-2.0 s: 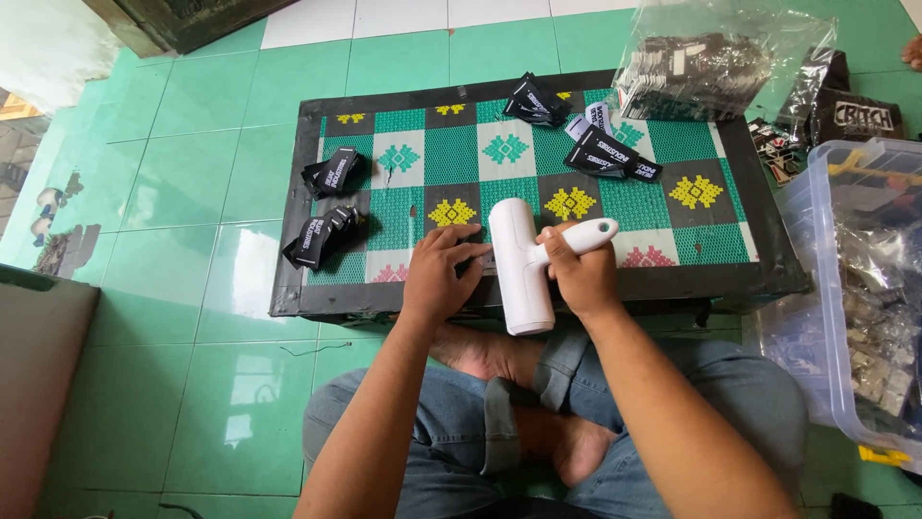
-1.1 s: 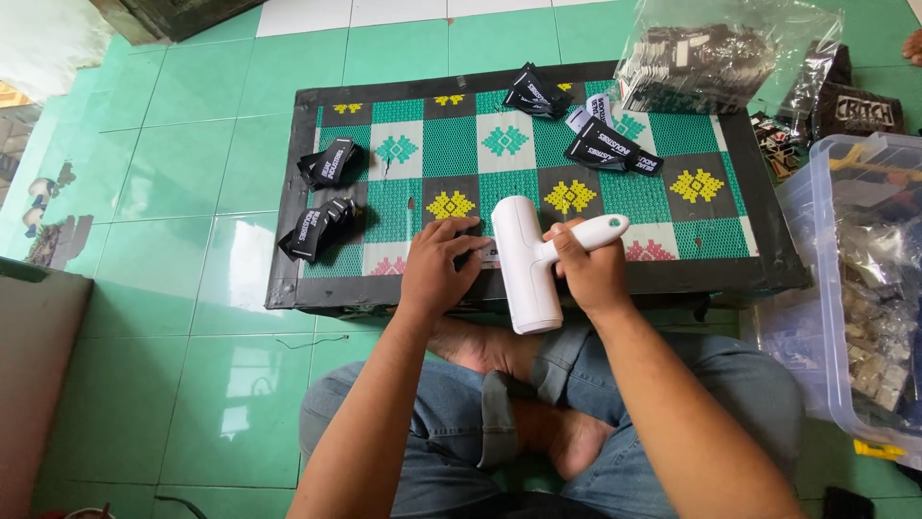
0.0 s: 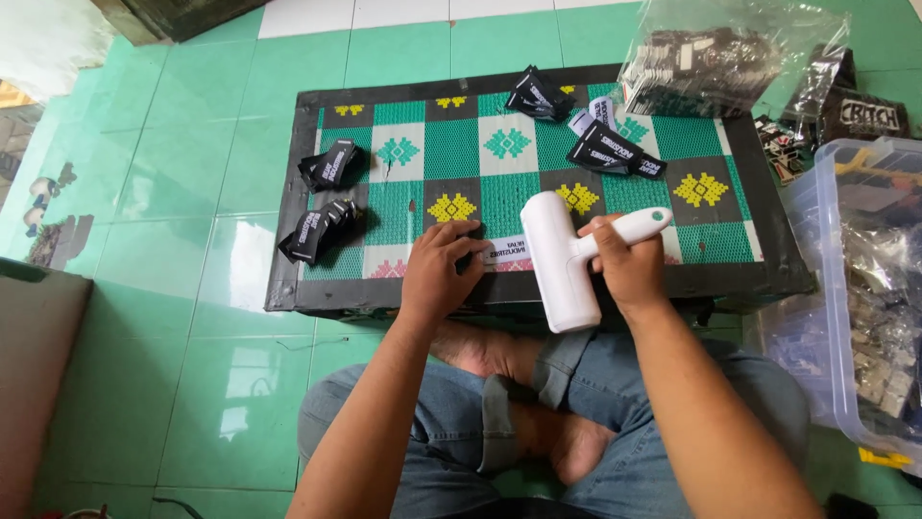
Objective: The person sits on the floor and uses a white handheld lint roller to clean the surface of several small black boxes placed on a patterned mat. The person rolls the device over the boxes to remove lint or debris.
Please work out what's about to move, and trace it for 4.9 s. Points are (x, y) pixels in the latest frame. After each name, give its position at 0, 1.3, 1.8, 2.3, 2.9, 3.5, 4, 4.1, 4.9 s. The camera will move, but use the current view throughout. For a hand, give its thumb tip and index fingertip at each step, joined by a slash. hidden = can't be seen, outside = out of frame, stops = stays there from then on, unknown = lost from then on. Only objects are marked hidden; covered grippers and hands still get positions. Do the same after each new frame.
white lint roller: (573, 254) (528, 239) (524, 244) (527, 244) (536, 239) (544, 245) (528, 246) (533, 246) (538, 247)
right hand: (594, 222)/(582, 230) (560, 209)/(542, 218) (545, 213)/(535, 224) (547, 215)/(539, 227) (562, 209)/(550, 216) (564, 214)/(554, 225) (547, 217)/(538, 229) (550, 216)/(541, 228) (556, 218)/(547, 229)

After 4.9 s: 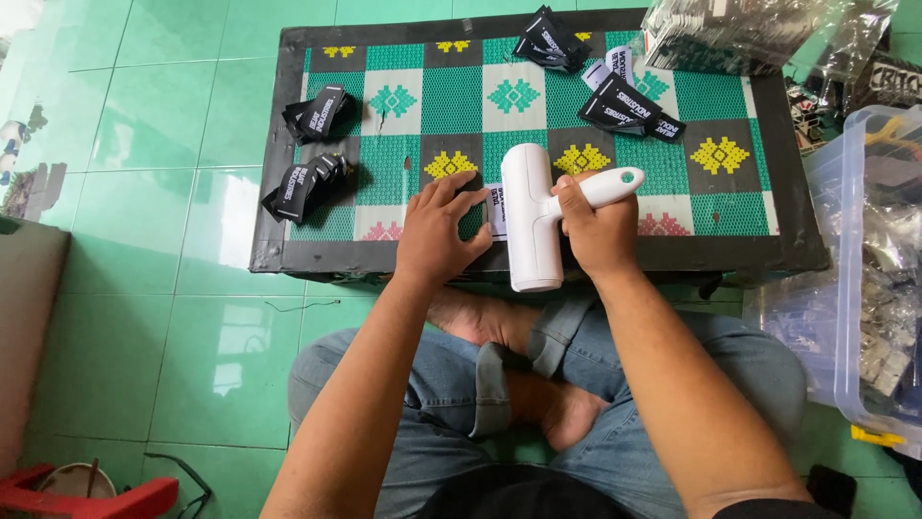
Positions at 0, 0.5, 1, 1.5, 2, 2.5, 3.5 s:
white lint roller: (545, 212) (533, 212) (582, 205) (579, 207) (577, 209) stops
black label with white back: (497, 212) (488, 213) (503, 216) (489, 249) (413, 230) (287, 202) (297, 199)
left hand: (486, 227)/(486, 195) (487, 228)/(485, 195) (487, 232)/(490, 190) (486, 272)/(490, 263) (403, 217)/(408, 213) (286, 192)/(282, 173) (229, 230)/(230, 229)
right hand: (566, 180)/(556, 192) (554, 176)/(541, 189) (629, 166)/(602, 177) (625, 168)/(596, 181) (623, 168)/(594, 183) (619, 171)/(592, 184) (619, 179)/(599, 194)

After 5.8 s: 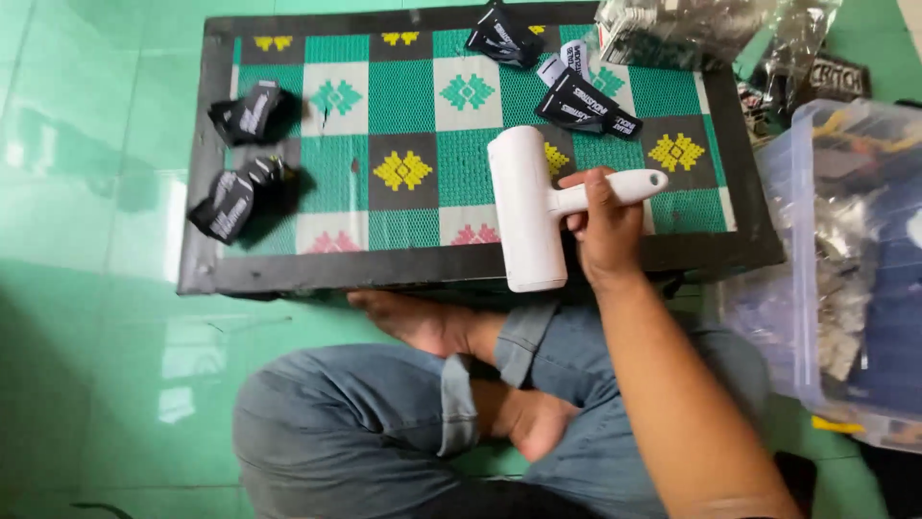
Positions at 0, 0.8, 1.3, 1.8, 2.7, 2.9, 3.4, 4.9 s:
white lint roller: (542, 205) (605, 201) (602, 204) (596, 203) (594, 201) (594, 200) (593, 201) (494, 225)
stack of black labels: (504, 37) (504, 37) (513, 35) (470, 109) stops
black printed label: hidden hidden hidden hidden hidden (407, 69) (430, 190) (438, 225)
left hand: outside (555, 129)/(566, 114) (496, 69)/(524, 18) (444, 128)/(462, 120) (440, 110)/(444, 99) (415, 104)/(433, 98) (404, 212)/(407, 178) (431, 235)/(433, 231)
right hand: (593, 171)/(564, 180) (669, 175)/(630, 185) (660, 173)/(623, 185) (657, 173)/(622, 182) (651, 167)/(619, 178) (651, 168)/(617, 179) (649, 167)/(614, 180) (518, 189)/(507, 202)

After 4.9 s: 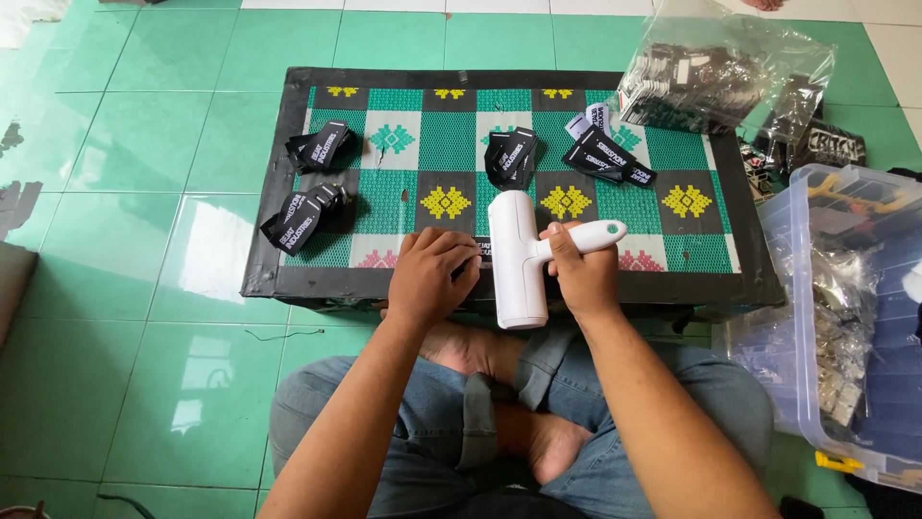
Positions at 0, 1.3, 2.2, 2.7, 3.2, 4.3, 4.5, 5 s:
white lint roller: (530, 255) (557, 261) (549, 255) (541, 257) (539, 256) (521, 254) stops
left hand: (476, 259)/(477, 256) (475, 255)/(475, 255) (480, 262)/(477, 253) (465, 256)/(465, 249) (478, 263)/(480, 221) (476, 268)/(471, 209) stops
right hand: (554, 225)/(542, 236) (583, 231)/(567, 241) (584, 220)/(564, 230) (579, 222)/(558, 232) (576, 225)/(556, 233) (538, 225)/(532, 240) stops

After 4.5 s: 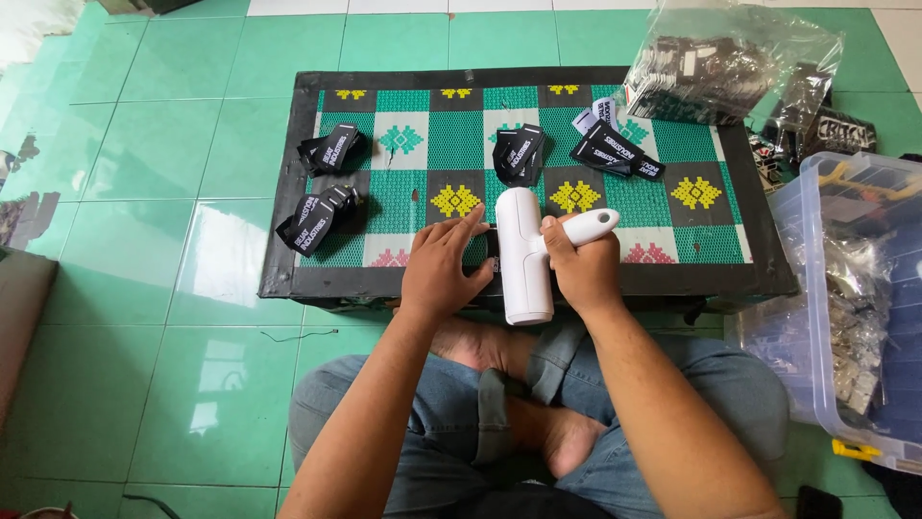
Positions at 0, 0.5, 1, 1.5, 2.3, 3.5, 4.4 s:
white lint roller: (534, 248) (533, 250) (539, 244) (548, 245) (530, 248) (563, 237) (564, 239)
left hand: (489, 265)/(483, 207) (489, 265)/(484, 205) (489, 265)/(484, 207) (488, 264)/(483, 207) (487, 266)/(482, 211) (478, 249)/(472, 210) (479, 249)/(478, 237)
right hand: (551, 218)/(547, 234) (553, 219)/(543, 233) (557, 210)/(548, 227) (559, 212)/(558, 225) (550, 222)/(544, 229) (605, 211)/(586, 217) (619, 214)/(586, 220)

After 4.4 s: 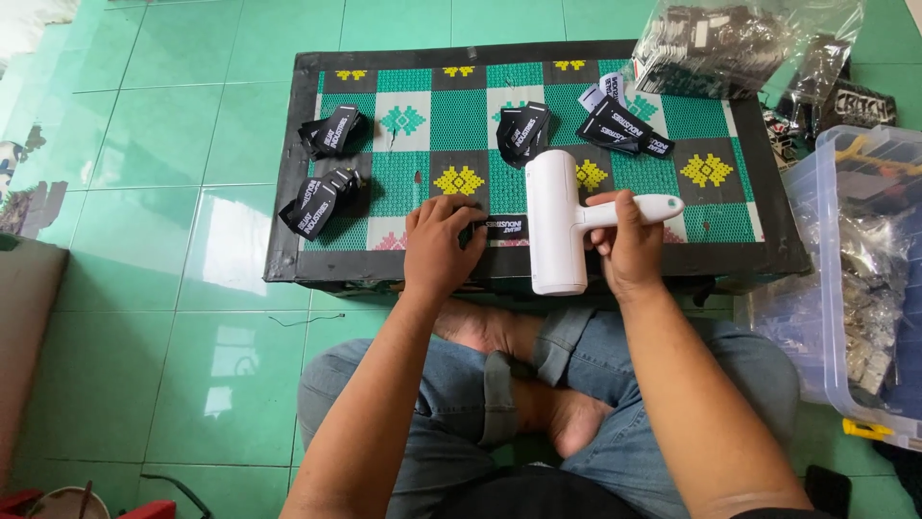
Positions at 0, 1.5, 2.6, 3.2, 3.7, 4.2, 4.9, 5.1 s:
white lint roller: (569, 219) (555, 229) (566, 232) (538, 235) (550, 233) (563, 234) (563, 238) (601, 231)
left hand: (483, 231)/(482, 218) (483, 213)/(457, 173) (484, 214)/(457, 178) stops
right hand: (625, 192)/(592, 200) (582, 197)/(571, 209) (597, 201)/(582, 211) (561, 208)/(551, 218) (581, 204)/(562, 213) (589, 204)/(577, 214) (591, 207)/(577, 218) (640, 196)/(617, 207)

